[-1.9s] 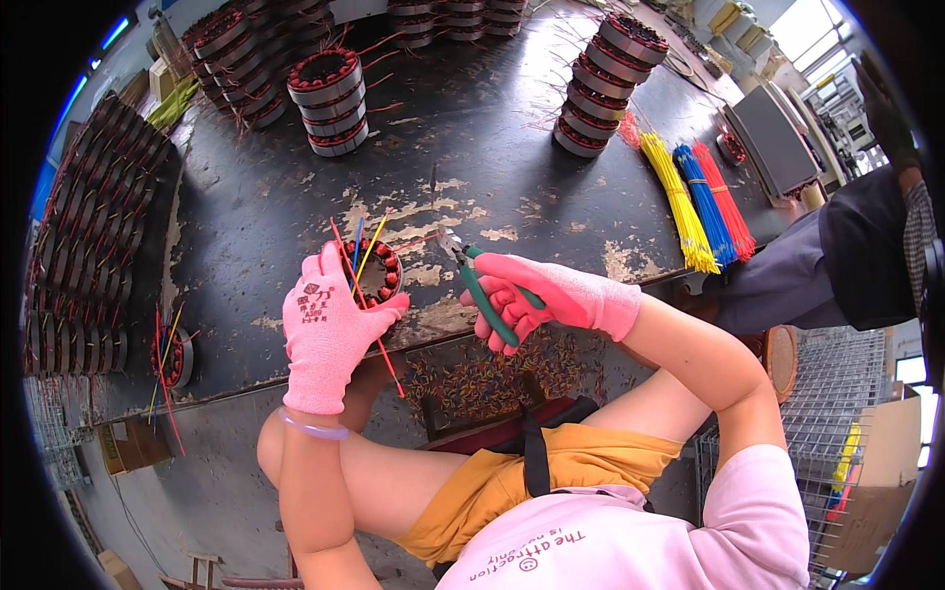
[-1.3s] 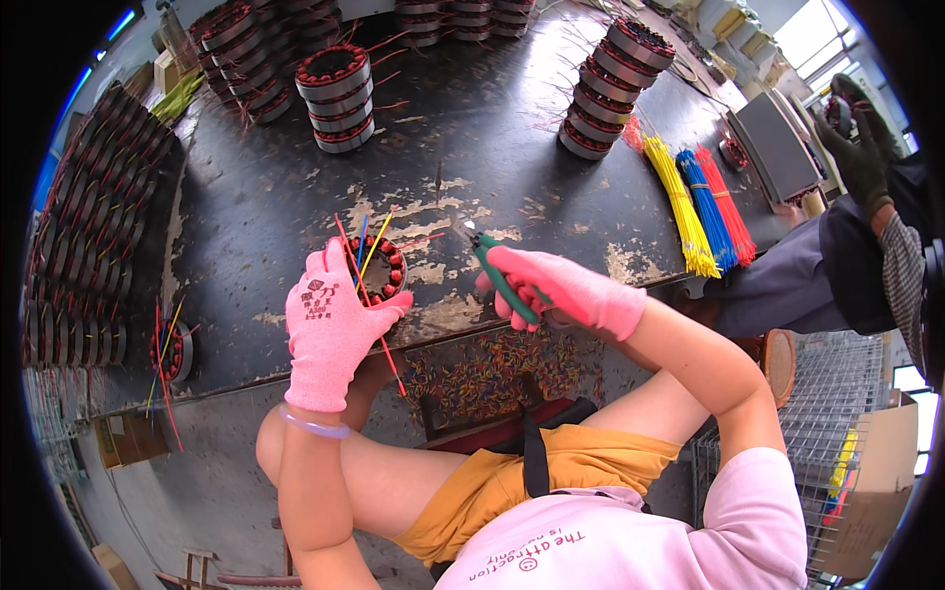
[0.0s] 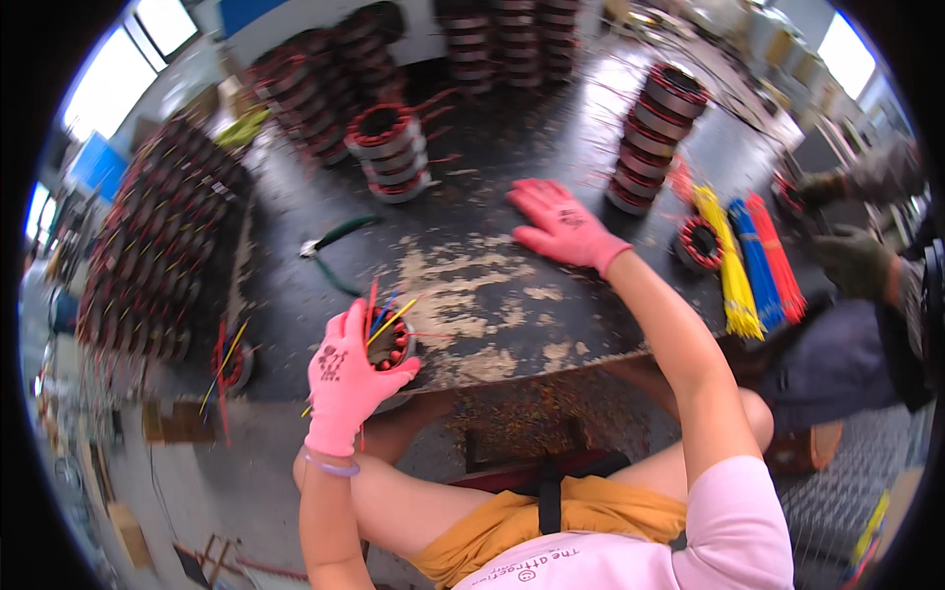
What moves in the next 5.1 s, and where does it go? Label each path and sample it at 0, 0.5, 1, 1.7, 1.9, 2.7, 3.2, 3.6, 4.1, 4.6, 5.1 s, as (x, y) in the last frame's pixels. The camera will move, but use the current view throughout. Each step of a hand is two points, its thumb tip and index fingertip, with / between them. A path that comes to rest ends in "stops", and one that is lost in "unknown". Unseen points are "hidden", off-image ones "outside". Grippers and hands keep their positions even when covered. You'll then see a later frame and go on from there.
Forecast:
motor stator with colored lead wires: (384, 341) (206, 350) (219, 349) (227, 354) stops
motor stator with red windings: (698, 245) (698, 245) (698, 245) (698, 245) (698, 245) (702, 248) (560, 309) (552, 311) (551, 315) (542, 311) (540, 312)
yellow lead wire: hidden hidden hidden hidden hidden hidden hidden hidden (736, 279) (738, 280) (767, 326)
left hand: (410, 366)/(359, 301) (226, 362)/(183, 322) (241, 362)/(198, 322) (251, 374)/(202, 320) (250, 373)/(202, 322) (375, 313)/(343, 239) (556, 348)/(560, 299) (552, 338)/(559, 307) (560, 343)/(565, 306) (545, 341)/(556, 306) (531, 343)/(552, 312)
right hand: (519, 236)/(514, 193) (509, 303)/(497, 259) (510, 301)/(497, 257) (509, 300)/(497, 257) (507, 300)/(496, 258) (689, 272)/(701, 251) (531, 346)/(536, 329) (736, 319)/(745, 323) (756, 336)/(757, 344) (758, 333)/(758, 341) (790, 382)/(793, 378)

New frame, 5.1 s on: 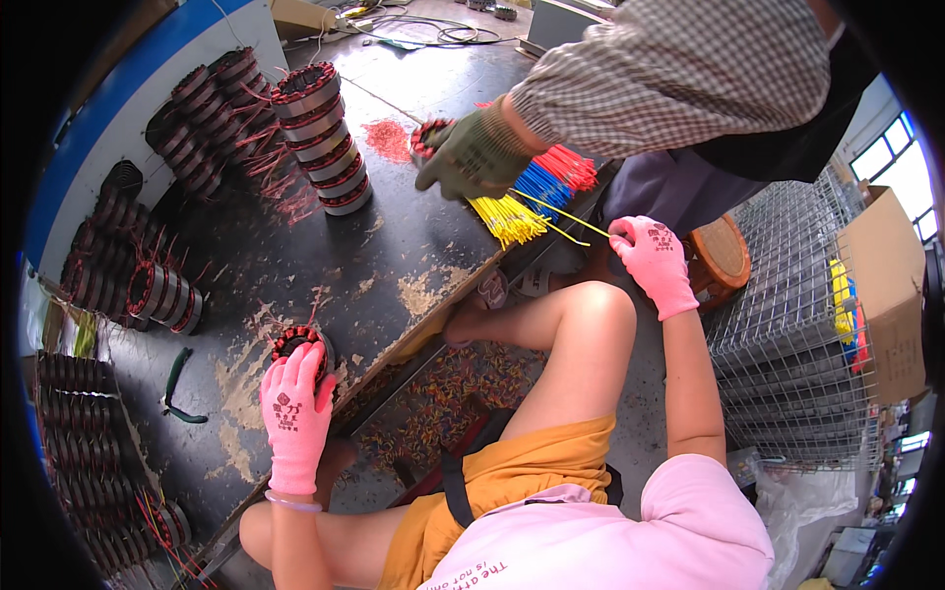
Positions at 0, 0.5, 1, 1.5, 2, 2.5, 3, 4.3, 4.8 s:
motor stator with red windings: (303, 355) (276, 400) stops
yellow lead wire: (549, 208) (261, 458) (279, 398) (280, 384) (287, 392) (281, 386) (293, 403) stops
left hand: (325, 380)/(317, 347) (384, 432)/(362, 409) (295, 390)/(286, 383) (285, 363)/(283, 359) (296, 363)/(289, 356) (288, 365)/(282, 360) (300, 364)/(293, 344) (326, 369)/(314, 358) (326, 371)/(319, 363)
right hand: (614, 239)/(617, 234) (390, 436)/(385, 416) (341, 346)/(328, 323) (355, 395)/(353, 379) (309, 320)/(315, 330) (357, 397)/(358, 386) (309, 356)/(321, 364) (323, 344)/(321, 343) (330, 347)/(325, 326)

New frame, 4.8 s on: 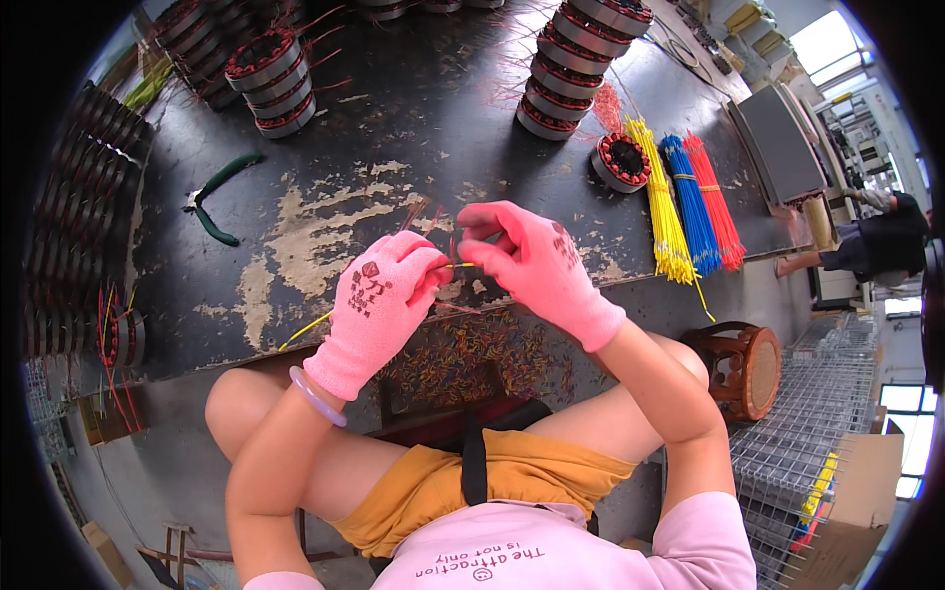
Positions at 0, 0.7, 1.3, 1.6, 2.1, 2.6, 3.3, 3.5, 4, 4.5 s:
yellow lead wire: (372, 288) (366, 293) (367, 295) (370, 293) (373, 293) (370, 293) (367, 295) (356, 290) (397, 286) (409, 279)
left hand: (437, 278)/(436, 264) (435, 281)/(436, 268) (434, 281)/(437, 266) (434, 281)/(439, 270) (434, 282)/(439, 272) (431, 284)/(441, 270) (436, 282)/(437, 271) (408, 269)/(416, 250) (394, 257)/(400, 238) (384, 250)/(392, 233)
right hand: (466, 257)/(468, 230) (461, 267)/(460, 263) (464, 274)/(460, 282) (468, 257)/(462, 277) (463, 280)/(464, 261) (464, 275)/(464, 273) (489, 270)/(501, 258) (455, 275)/(458, 266) (633, 247)/(636, 241) (690, 238)/(700, 246)

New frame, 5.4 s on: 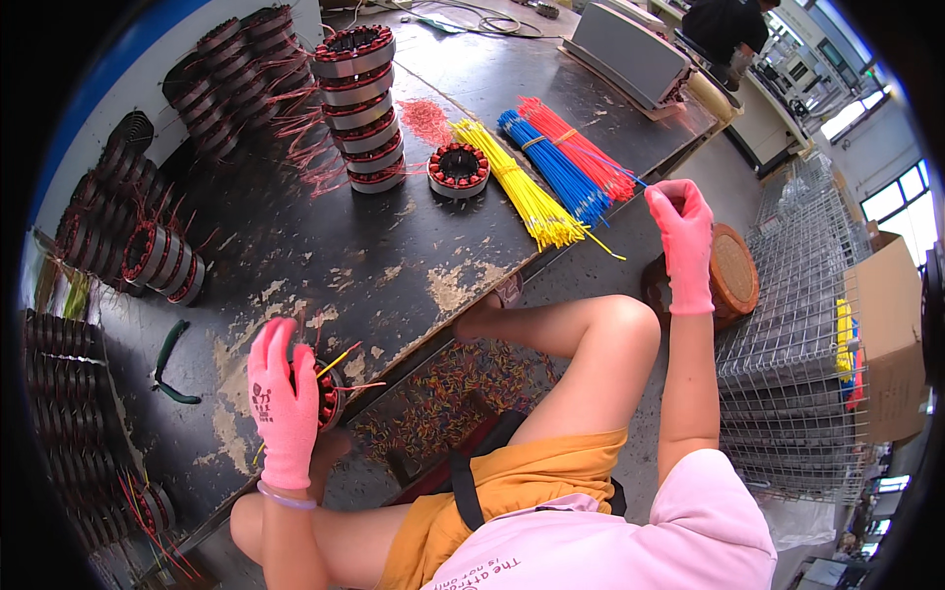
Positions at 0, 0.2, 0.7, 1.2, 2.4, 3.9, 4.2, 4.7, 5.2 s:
blue lead wire: (602, 158) (325, 335) (301, 374) (295, 384) (303, 396) stops
left hand: (305, 355)/(288, 322) (333, 363)/(309, 331) (312, 357)/(302, 327) (337, 357)/(334, 338) (355, 364)/(346, 351) stops
right hand: (642, 190)/(645, 192) (442, 322)/(446, 309) (325, 350)/(332, 349) (368, 354)/(362, 344) (358, 338)/(356, 332) (372, 342)/(366, 338) (371, 339)/(373, 335) (417, 353)/(439, 338) (377, 361)/(377, 358)

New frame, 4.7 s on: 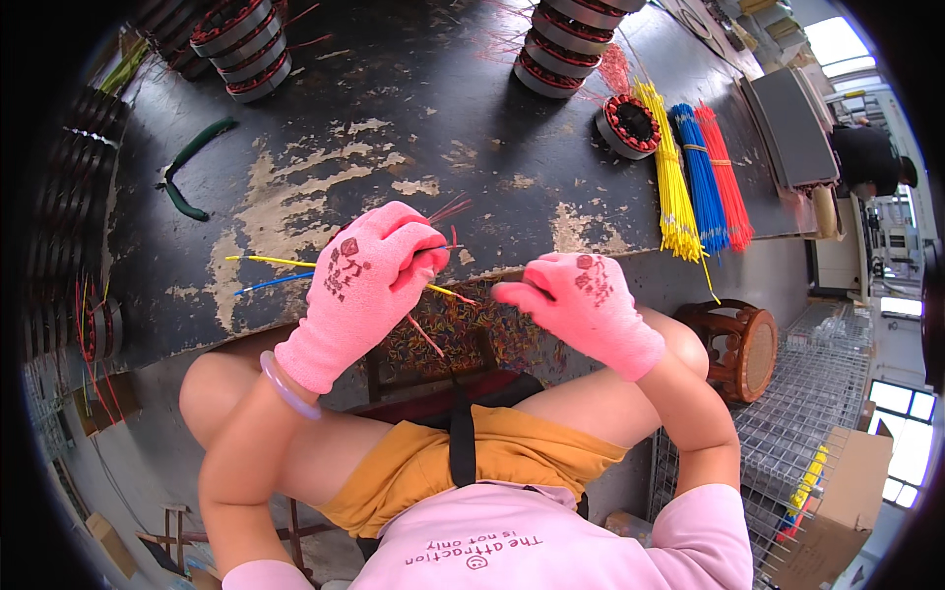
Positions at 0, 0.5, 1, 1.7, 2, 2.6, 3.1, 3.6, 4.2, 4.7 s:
blue lead wire: (351, 265) (352, 266) (353, 266) (353, 267) (353, 267) (350, 268) (351, 264) (367, 259) (365, 262) (374, 255)
red lead wire: hidden hidden hidden hidden hidden hidden hidden hidden (722, 173) (764, 222)
left hand: (427, 260)/(430, 248) (430, 259)/(431, 244) (427, 259)/(434, 245) (430, 258)/(436, 245) (430, 262)/(436, 250) (433, 264)/(433, 247) (391, 234)/(408, 204) (374, 229)/(392, 202) (375, 231)/(392, 203) (382, 233)/(399, 197)
right hand: (504, 280)/(532, 276) (462, 268)/(459, 264) (467, 253)/(475, 246) (468, 270)/(473, 242) (507, 230)/(502, 242) (450, 240)/(455, 268) (457, 240)/(473, 260) (735, 230)/(746, 234) (735, 213)/(736, 217) (779, 264)/(775, 272)

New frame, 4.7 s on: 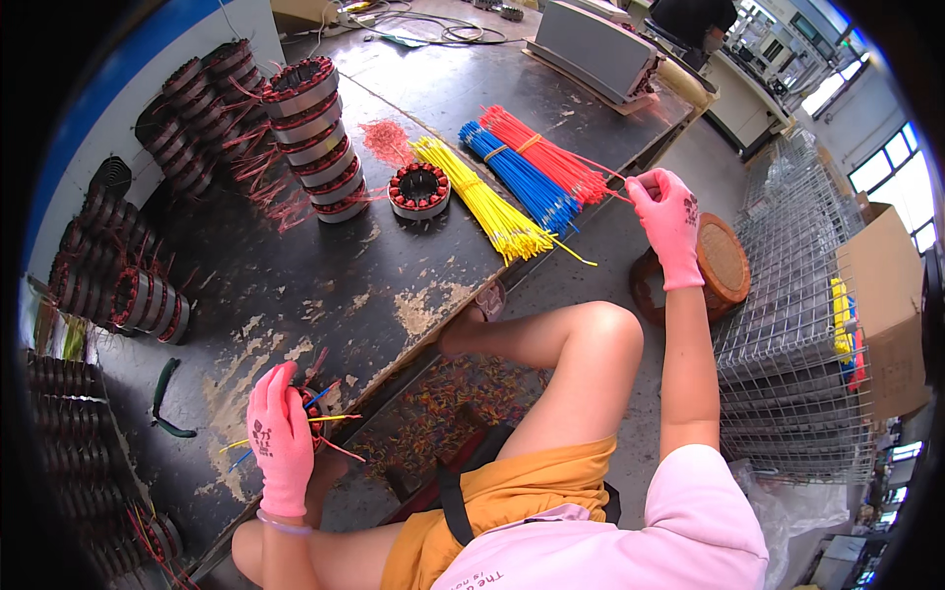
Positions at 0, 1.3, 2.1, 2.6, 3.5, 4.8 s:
red lead wire: (583, 159) (274, 419) (279, 420) stops
left hand: (289, 396)/(285, 368) (307, 390)/(302, 378) (319, 392)/(310, 380) (322, 392)/(318, 383) stops
right hand: (624, 181)/(630, 189) (330, 372)/(324, 366) (317, 366)/(317, 363) (340, 377)/(321, 358) (340, 377)/(330, 353) (343, 378)/(340, 380)

